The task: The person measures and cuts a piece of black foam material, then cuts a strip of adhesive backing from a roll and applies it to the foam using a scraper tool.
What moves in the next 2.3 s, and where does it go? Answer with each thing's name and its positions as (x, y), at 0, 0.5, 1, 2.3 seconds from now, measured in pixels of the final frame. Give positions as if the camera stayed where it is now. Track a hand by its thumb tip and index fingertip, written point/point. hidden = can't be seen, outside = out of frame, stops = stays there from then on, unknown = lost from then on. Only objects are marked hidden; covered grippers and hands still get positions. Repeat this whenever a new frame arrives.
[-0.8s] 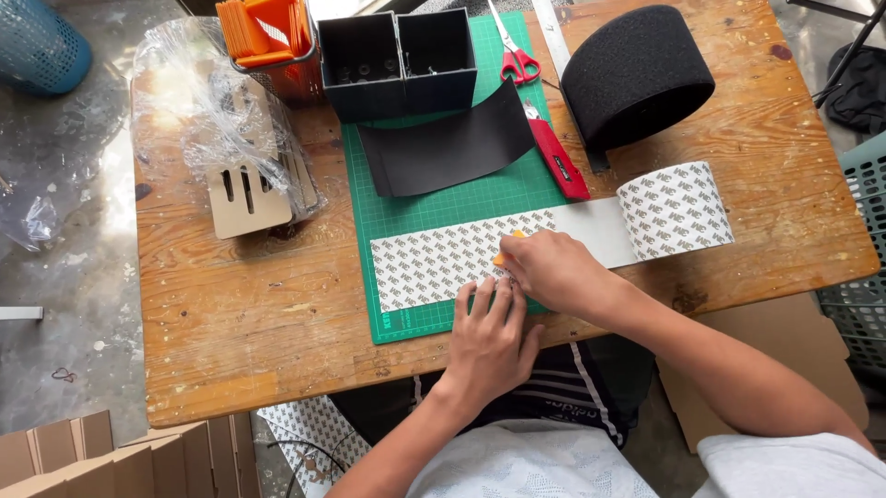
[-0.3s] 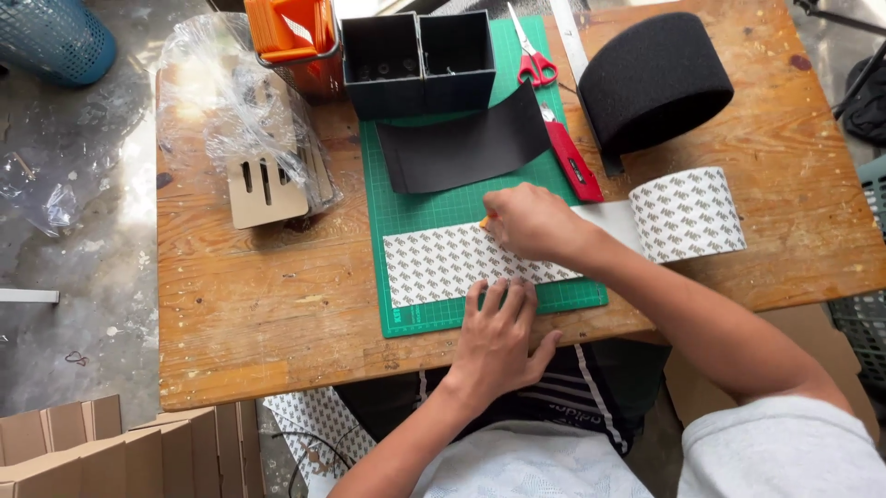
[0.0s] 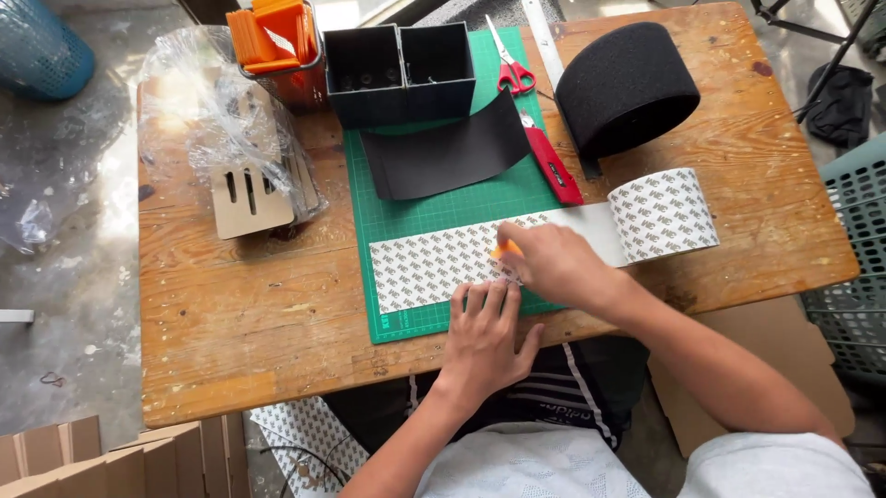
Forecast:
small orange scraper: (507, 249) (482, 244) (472, 204) (415, 293)
left hand: (540, 329)/(516, 289) (541, 328)/(516, 292) (528, 325)/(512, 290) (383, 309)/(392, 300)
right hand: (506, 259)/(500, 246) (489, 249)/(495, 248) (467, 212)/(466, 204) (424, 310)/(414, 304)

